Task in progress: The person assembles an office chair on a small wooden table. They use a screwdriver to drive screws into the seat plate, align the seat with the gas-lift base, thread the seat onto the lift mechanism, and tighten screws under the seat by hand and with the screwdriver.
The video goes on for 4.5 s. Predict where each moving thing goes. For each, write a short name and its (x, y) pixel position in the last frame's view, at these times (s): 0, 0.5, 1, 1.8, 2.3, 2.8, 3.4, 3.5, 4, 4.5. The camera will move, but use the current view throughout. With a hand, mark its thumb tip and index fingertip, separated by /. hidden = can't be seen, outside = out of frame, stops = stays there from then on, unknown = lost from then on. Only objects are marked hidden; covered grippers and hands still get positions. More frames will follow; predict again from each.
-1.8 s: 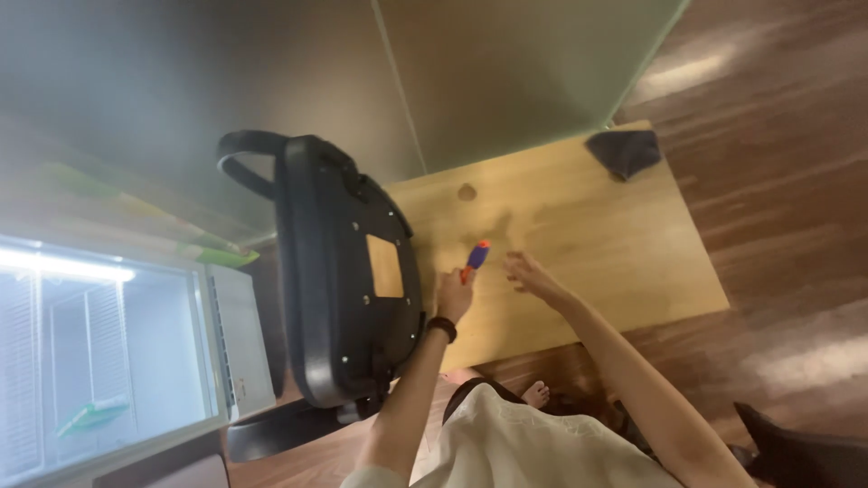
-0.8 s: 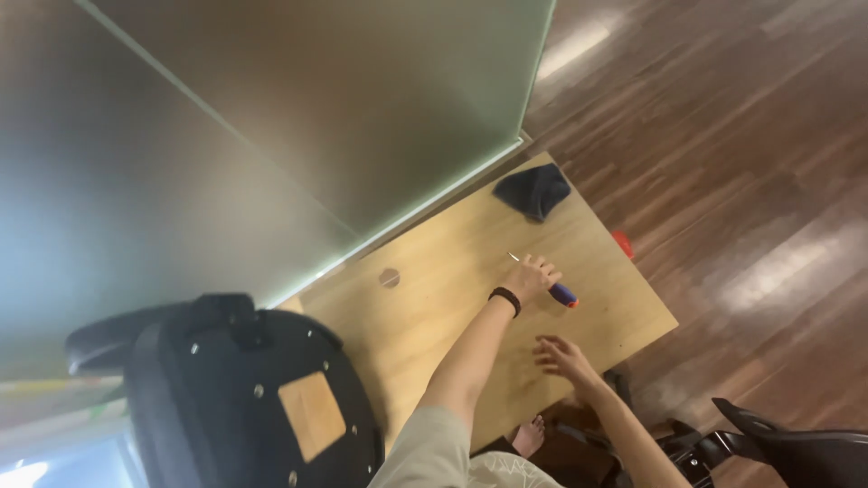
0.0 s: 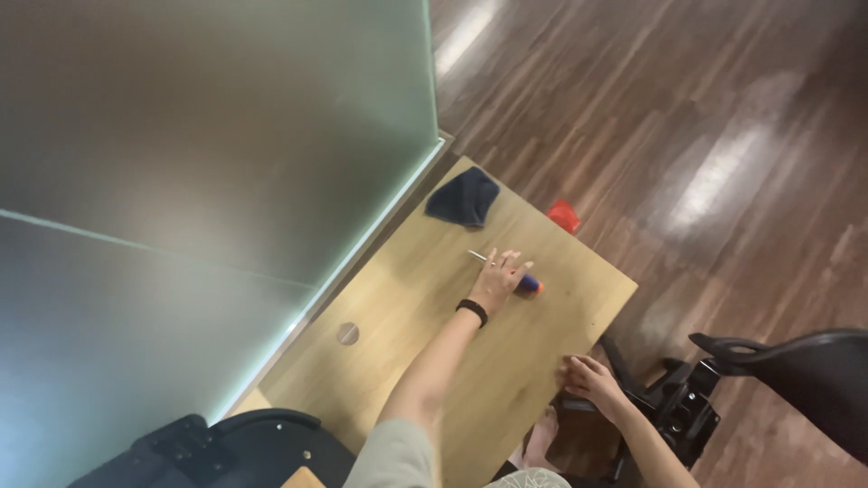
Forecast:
orange and blue screwdriver: (515, 278) (418, 233) stops
wheeled chair base with mesh backrest: (682, 407) (682, 407) (682, 407) (657, 362) (646, 372) (637, 384) (668, 373) (668, 370) (730, 362) (841, 411)
left hand: (511, 280)/(530, 262) (511, 354)/(524, 330) (563, 351)/(573, 317) (695, 249)/(708, 208) (633, 254)/(631, 209) (612, 280)/(610, 226) (585, 299)/(582, 270) (576, 290)/(572, 273) (581, 274)/(573, 256) (566, 322)/(535, 267)
right hand: (575, 358)/(566, 357) (600, 402)/(603, 399) (622, 442)/(631, 439) (640, 433)/(654, 449) (663, 420)/(637, 420) (681, 410)/(695, 415) (686, 406)/(689, 420) (687, 408)/(694, 424) (746, 409)/(745, 422) (783, 374)/(789, 362)

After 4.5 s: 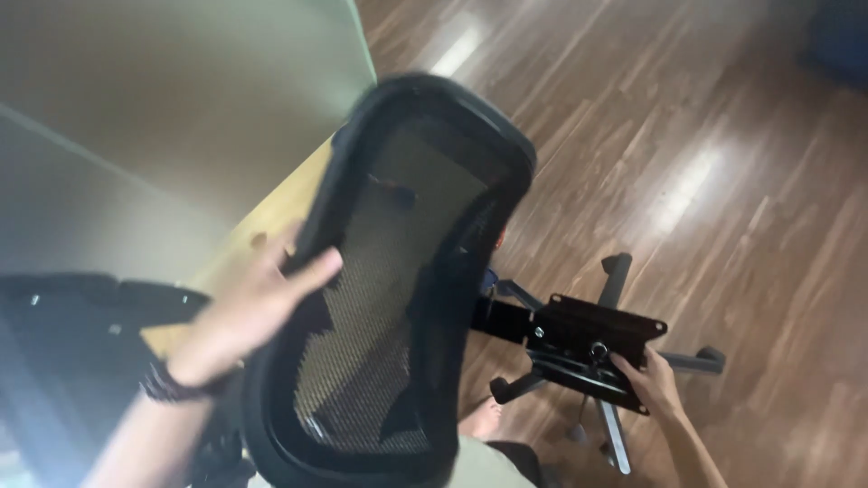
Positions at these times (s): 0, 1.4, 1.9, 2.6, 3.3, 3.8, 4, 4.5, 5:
wheeled chair base with mesh backrest: (586, 346) (492, 327) (461, 321) (473, 323) (449, 328) (417, 328) (415, 327) (396, 316) (384, 316)
left hand: (336, 260)/(334, 227) (226, 232)/(223, 190) (205, 207)/(177, 175) (282, 275)/(250, 244) (303, 330)/(276, 303) (461, 357)/(434, 320) (419, 352)/(419, 332) (409, 343)/(397, 335) (384, 335)/(379, 327)
right hand: (614, 358)/(622, 349) (539, 338)/(546, 333) (509, 334)/(518, 331) (497, 312)/(498, 312) (470, 302)/(471, 312) (437, 306)/(436, 315) (440, 312)/(433, 320) (530, 352)/(500, 306) (515, 343)/(484, 320)

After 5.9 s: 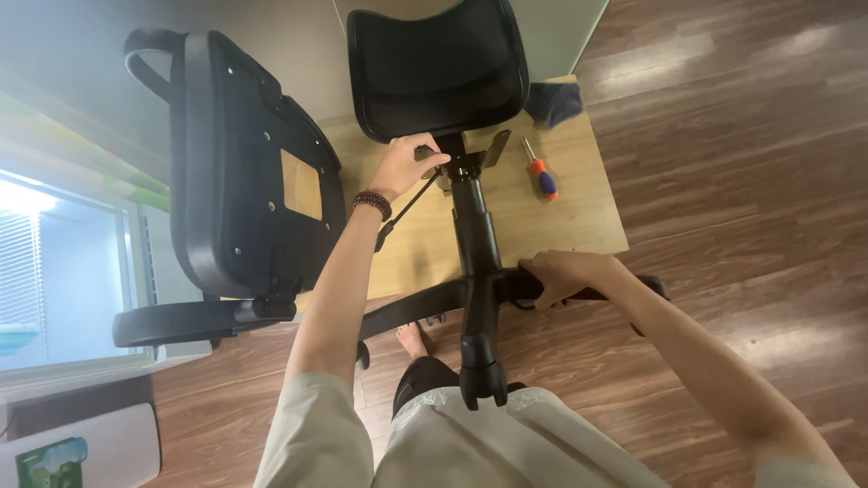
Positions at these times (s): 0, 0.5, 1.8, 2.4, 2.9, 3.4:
wheeled chair base with mesh backrest: (464, 165) (453, 163) (454, 166) (458, 162) (440, 152) (440, 152)
black chair seat with armrests: (255, 176) (255, 176) (255, 176) (255, 176) (258, 213) (257, 221)
left hand: (446, 157)/(437, 155) (430, 160)/(419, 156) (436, 158)/(423, 152) (421, 163)/(394, 111) (244, 228)/(147, 190) (246, 263)/(137, 245)
right hand: (542, 308)/(534, 286) (539, 309)/(529, 287) (536, 319)/(518, 293) (533, 314)/(526, 283) (518, 303)/(496, 259) (247, 159)/(186, 135)

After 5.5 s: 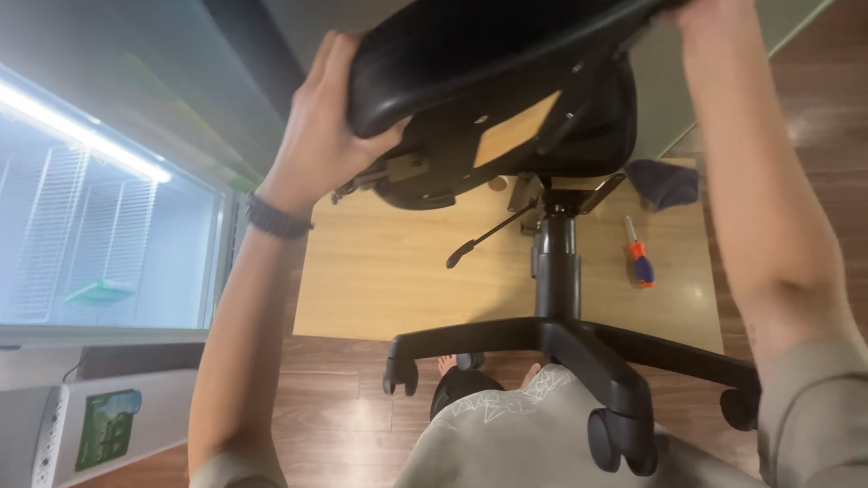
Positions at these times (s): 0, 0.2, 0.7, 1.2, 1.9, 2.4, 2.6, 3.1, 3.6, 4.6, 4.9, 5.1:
black chair seat with armrests: (495, 88) (580, 96) (625, 123) (618, 135) (578, 129) (559, 126) (563, 134) (554, 139) (556, 134) (580, 131) stops
small dark screw: hidden hidden hidden (333, 185) (333, 185) (333, 185) (333, 185) (333, 185) (328, 182) (494, 171) hidden hidden
left hand: (400, 113)/(367, 40) (471, 101)/(460, 21) (505, 123)/(520, 49) (492, 141)/(509, 74) (495, 149)/(501, 80) (416, 162)/(392, 124) (367, 206)/(354, 195) (352, 202)/(339, 188) (338, 194)/(336, 190) (494, 183)/(500, 175) (504, 182)/(503, 174) (507, 190)/(508, 185)

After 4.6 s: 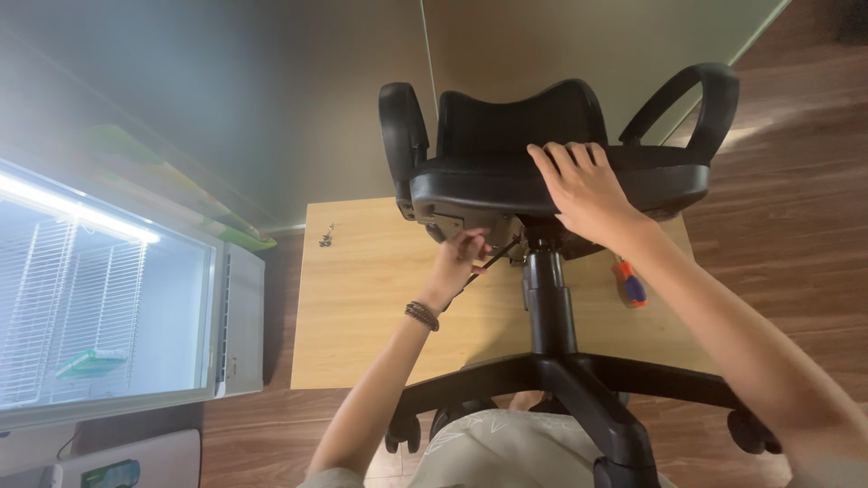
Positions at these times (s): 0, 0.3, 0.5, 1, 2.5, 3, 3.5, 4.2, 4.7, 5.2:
small dark screw: (477, 239) hidden hidden hidden (500, 232) stops
left hand: (478, 240)/(483, 230) (489, 238)/(487, 228) (492, 243)/(492, 237) (488, 240)/(484, 233) (497, 232)/(503, 240) (496, 225)/(495, 229) stops

